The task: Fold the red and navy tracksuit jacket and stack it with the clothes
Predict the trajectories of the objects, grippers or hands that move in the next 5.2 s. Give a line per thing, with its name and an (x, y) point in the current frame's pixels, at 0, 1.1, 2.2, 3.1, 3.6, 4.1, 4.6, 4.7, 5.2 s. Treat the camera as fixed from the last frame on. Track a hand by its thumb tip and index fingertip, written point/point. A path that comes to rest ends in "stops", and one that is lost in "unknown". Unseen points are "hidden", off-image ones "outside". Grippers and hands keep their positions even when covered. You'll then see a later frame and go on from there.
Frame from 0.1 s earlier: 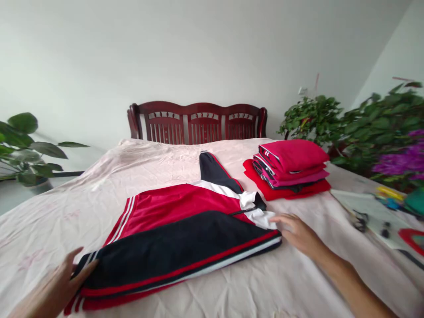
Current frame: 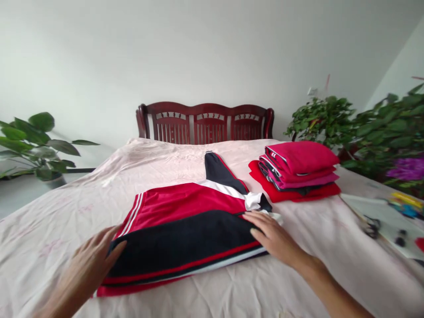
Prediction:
red and navy tracksuit jacket: (193, 227) (193, 227) (193, 227) (199, 213) (205, 220) (201, 221) (197, 220) (197, 217) (201, 229)
right hand: (255, 229)/(243, 215) (236, 229)/(234, 214) (249, 213)/(243, 212) (231, 173)/(233, 174) (240, 191)/(242, 195) (215, 181)/(217, 180) (212, 174)/(210, 175) (217, 172)/(212, 171) (229, 212)/(219, 209)

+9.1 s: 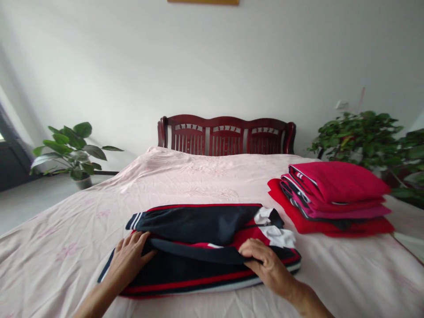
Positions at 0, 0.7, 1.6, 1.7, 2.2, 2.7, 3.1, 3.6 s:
left hand: (152, 248)/(151, 235) (145, 234)/(148, 228) (161, 251)/(168, 234) (161, 251)/(168, 234) (162, 249)/(168, 232) (162, 246)/(166, 230) (164, 243)/(165, 227) (157, 241)/(160, 226)
right hand: (242, 258)/(241, 259) (246, 225)/(240, 215) (282, 235)/(275, 227) (292, 240)/(284, 231) (267, 212)/(271, 218) (271, 210)/(271, 208) (232, 212)/(232, 206) (221, 235)/(218, 219)

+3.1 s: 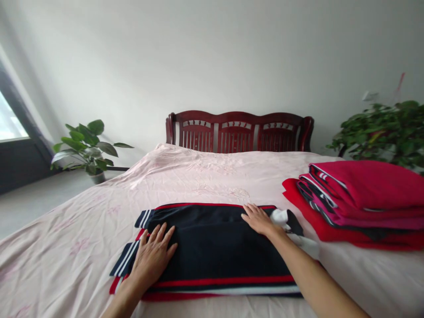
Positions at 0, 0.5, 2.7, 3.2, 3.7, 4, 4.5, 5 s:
red and navy tracksuit jacket: (213, 248) (213, 248) hidden (216, 252) (240, 251) (248, 252) (245, 252) (245, 254)
right hand: (244, 214)/(243, 206) (233, 239)/(229, 221) (241, 244)/(238, 228) (197, 222)/(199, 208) (215, 204)/(195, 204) (235, 211)/(221, 220) (227, 211)/(225, 198) (226, 226)/(227, 213)

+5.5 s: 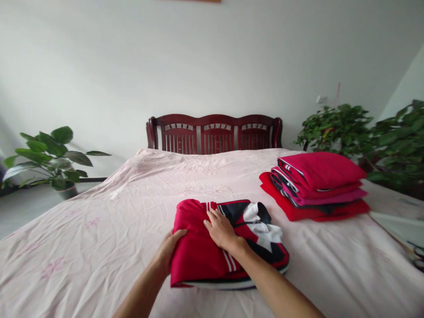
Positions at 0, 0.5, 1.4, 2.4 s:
red and navy tracksuit jacket: (224, 245) (188, 258) (223, 252) (221, 261)
left hand: (189, 229)/(191, 228) (175, 224)/(175, 214) (240, 289)/(238, 252) (202, 229)/(198, 229)

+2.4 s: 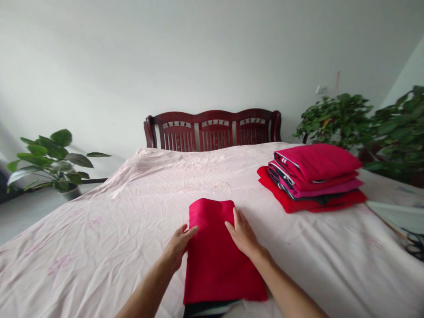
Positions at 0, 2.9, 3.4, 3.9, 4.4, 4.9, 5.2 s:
red and navy tracksuit jacket: (219, 254) (317, 156) (313, 156) (319, 156) stops
right hand: (226, 222)/(230, 208) (342, 141)/(374, 132) (312, 148)/(308, 149) (250, 237)/(246, 223) (251, 234)/(246, 222) stops

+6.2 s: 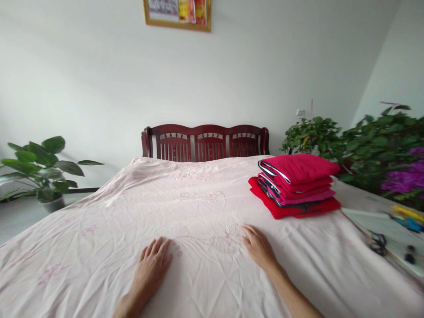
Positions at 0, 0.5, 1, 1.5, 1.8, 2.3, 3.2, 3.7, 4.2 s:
red and navy tracksuit jacket: (297, 168) (297, 168) (297, 168) (297, 168) (297, 168) (297, 168) (296, 164) (258, 184) (228, 246)
left hand: (166, 254)/(168, 241) (166, 254)/(168, 241) (167, 255)/(168, 241) (167, 254)/(168, 241) (167, 255)/(168, 241) (166, 255)/(167, 242) (166, 257)/(167, 243) (161, 251)/(159, 238) (158, 244)/(159, 235)
right hand: (246, 237)/(241, 227) (246, 237)/(241, 228) (245, 237)/(241, 228) (246, 237)/(241, 228) (246, 237)/(241, 228) (270, 219)/(269, 214) (303, 165)/(306, 163) (232, 185)/(223, 170) (233, 218)/(234, 210)

